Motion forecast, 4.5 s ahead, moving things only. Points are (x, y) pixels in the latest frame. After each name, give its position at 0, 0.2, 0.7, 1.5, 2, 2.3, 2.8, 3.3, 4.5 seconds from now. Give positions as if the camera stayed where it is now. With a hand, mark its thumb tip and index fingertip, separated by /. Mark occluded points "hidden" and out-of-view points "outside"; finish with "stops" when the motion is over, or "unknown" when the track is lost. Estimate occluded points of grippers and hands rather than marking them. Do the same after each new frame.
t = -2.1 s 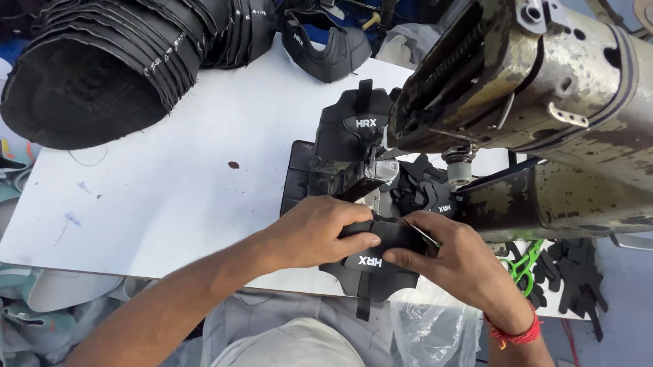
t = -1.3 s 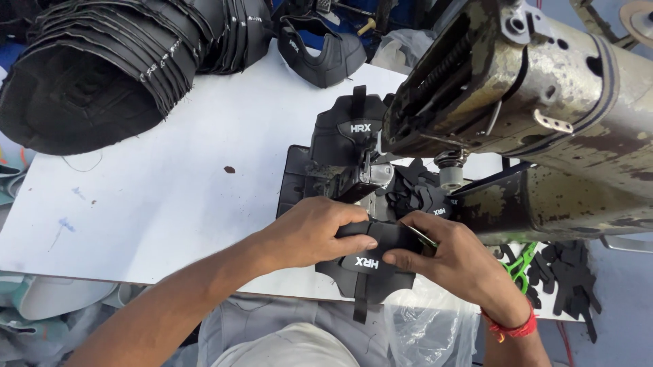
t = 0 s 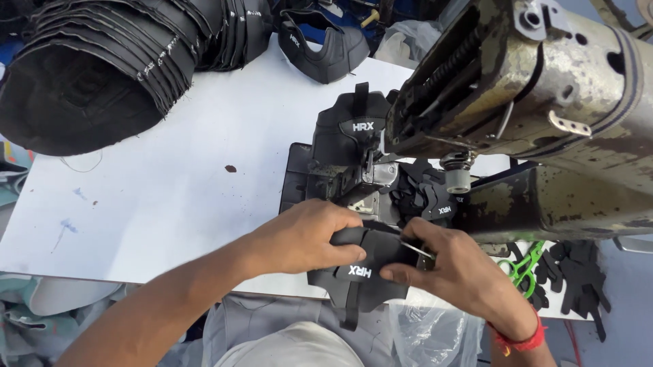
black HRX shoe upper: (362, 267) (361, 253) (360, 197) (364, 185) (366, 177) (361, 178) (361, 182) (363, 182) (352, 165)
green-handled thread snips: (420, 252) (416, 240) (413, 176) hidden hidden hidden hidden (410, 192) hidden
left hand: (360, 257)/(341, 247) (358, 242)/(336, 237) (355, 188)/(345, 188) (358, 175)/(354, 170) (350, 158)/(355, 146) (339, 171)/(338, 143) (363, 182)/(349, 152) (356, 170)/(363, 137) (356, 160)/(349, 117)
right hand: (380, 275)/(405, 245) (384, 257)/(407, 221) (380, 199)/(395, 161) (396, 197)/(384, 182) (381, 172)/(387, 169) (381, 179)/(390, 175) (385, 178)/(387, 175) (387, 185)/(395, 178) (408, 183)/(416, 163)

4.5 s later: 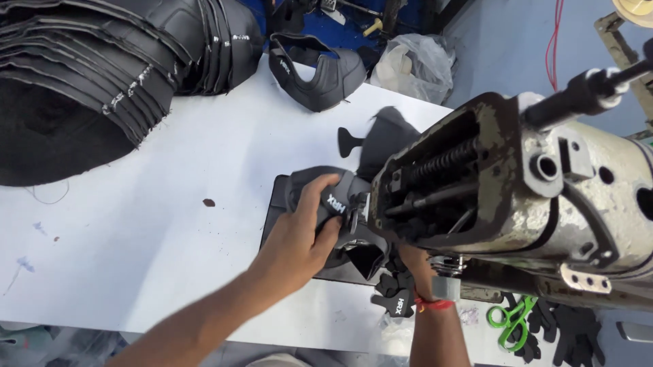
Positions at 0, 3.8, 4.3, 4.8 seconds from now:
black HRX shoe upper: (337, 214) (337, 268) stops
black HRX shoe upper: (386, 141) (252, 250) (243, 228) (215, 245)
left hand: (336, 225)/(331, 176) (320, 200)/(325, 199) (262, 223)/(239, 214) (268, 258)/(244, 257)

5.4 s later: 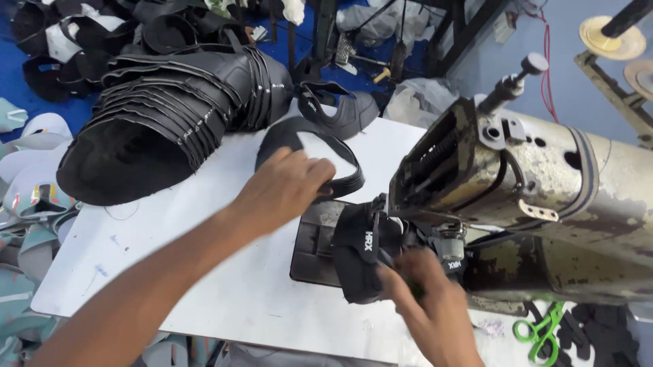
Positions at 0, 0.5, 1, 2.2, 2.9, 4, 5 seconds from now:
black HRX shoe upper: (365, 250) (365, 250) (364, 247) (350, 248) (357, 246) (362, 244) (361, 240)
black HRX shoe upper: (309, 155) (305, 50) hidden hidden hidden hidden hidden
green-handled thread snips: hidden (455, 330) (422, 245) (404, 248) (408, 245) (425, 252) (430, 245)
left hand: (321, 184)/(325, 178) (334, 85)/(337, 46) (351, 259)/(340, 202) (353, 235)/(354, 225) (352, 244)/(354, 219) (364, 237)/(353, 218) (362, 236)/(351, 216)
right hand: (387, 272)/(399, 266) (438, 319)/(444, 314) (407, 244)/(411, 225) (370, 246)/(384, 247) (384, 235)/(394, 241) (389, 247)/(405, 234) (405, 233)/(402, 227)

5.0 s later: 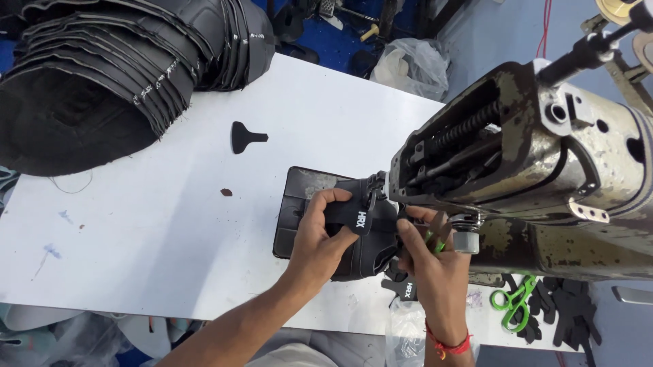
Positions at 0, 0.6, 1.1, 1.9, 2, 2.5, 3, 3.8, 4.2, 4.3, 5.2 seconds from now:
black HRX shoe upper: (362, 229) (362, 229) (359, 229) (357, 223) (356, 222) (357, 219) (351, 201) (353, 197) (352, 182) stops
green-handled thread snips: (437, 236) (426, 232) (415, 229) (415, 228) (415, 228) (419, 228) (418, 216) (382, 274) (393, 251) stops
left hand: (363, 224)/(350, 200) (365, 225)/(354, 201) (362, 224)/(352, 202) (356, 220)/(354, 220) (356, 219)/(355, 217) (359, 213)/(358, 208) (357, 199)/(359, 187) (361, 209)/(356, 183) (360, 197)/(355, 167) (358, 195)/(353, 166) (333, 160)/(329, 187)
right hand: (410, 222)/(406, 215) (390, 223)/(396, 214) (377, 223)/(389, 209) (381, 222)/(388, 204) (382, 222)/(389, 204) (387, 216)/(392, 205) (390, 222)/(383, 203) (360, 250)/(370, 239) (371, 230)/(378, 209) (372, 227)/(378, 207) (380, 232)/(383, 206)

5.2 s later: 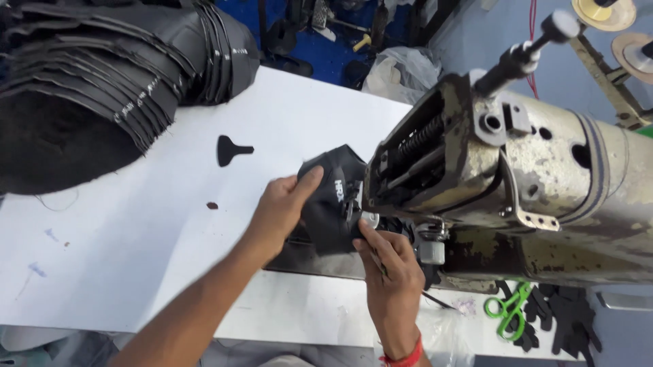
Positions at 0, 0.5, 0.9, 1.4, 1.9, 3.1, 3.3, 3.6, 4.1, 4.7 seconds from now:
black HRX shoe upper: (335, 198) (331, 228) (335, 232) (341, 221) (344, 210) (356, 187) (340, 184) stops
green-handled thread snips: (380, 267) (372, 283) (369, 283) (378, 260) (384, 242) (356, 325) (358, 338) (358, 338) (356, 323) (333, 326)
black T-shaped HRX patch: (231, 151) (231, 151) (231, 151) (231, 151) (231, 151) (231, 151) (231, 151) (228, 175) (299, 324) (296, 332)
left hand: (315, 177)/(314, 202) (325, 220)/(318, 182) (337, 231)/(340, 200) (336, 226)/(335, 196) (340, 222)/(335, 189) (373, 170)/(373, 167) (315, 125)/(320, 117) (231, 183)/(230, 169) (306, 316)/(311, 294) (287, 319)/(289, 309)
right hand: (362, 247)/(365, 222) (369, 263)/(362, 233) (376, 265)/(365, 233) (387, 250)/(367, 215) (393, 250)/(375, 216) (341, 310)/(340, 300) (338, 321)/(339, 313) (337, 323)/(338, 316) (332, 319)/(341, 298) (307, 326)/(317, 310)

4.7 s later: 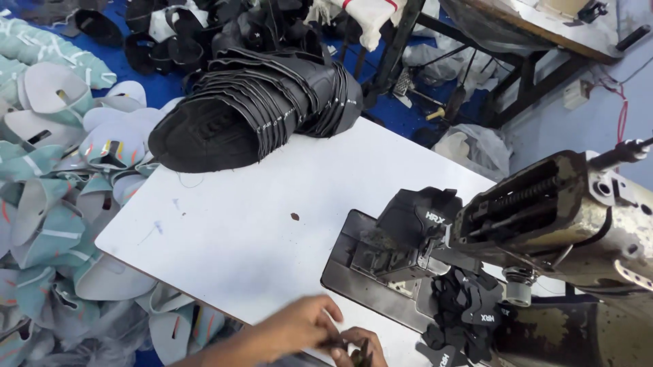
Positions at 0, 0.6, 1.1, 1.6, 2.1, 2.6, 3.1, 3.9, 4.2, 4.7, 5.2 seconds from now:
black shoe upper with strap: (204, 136) (194, 135) (300, 231) (358, 201) (353, 230) (426, 366) (415, 345) (441, 349) (440, 348) (428, 354) (411, 346)
green-handled thread snips: (363, 354) (394, 361) outside outside outside outside outside outside outside (471, 339) (464, 332)
black T-shaped HRX patch: (335, 344) (386, 331) (393, 336) outside outside outside (455, 353) (419, 361) (418, 360) (416, 350) (407, 344)
left hand: (333, 326)/(335, 318) (161, 157)/(145, 153) (240, 246)/(227, 218) (327, 252)/(331, 210) (344, 259)/(338, 242) (405, 347)/(402, 321) (407, 347)/(390, 300) (429, 353)/(419, 327) (429, 350)/(420, 324) (417, 334)/(408, 315) (413, 334)/(405, 310)
right hand: (338, 347)/(350, 334) (403, 328)/(403, 323) (401, 350)/(400, 339) outside outside outside (465, 357)/(467, 355) (420, 366)/outside (421, 361)/outside (429, 351)/(445, 304) (418, 343)/(439, 306)

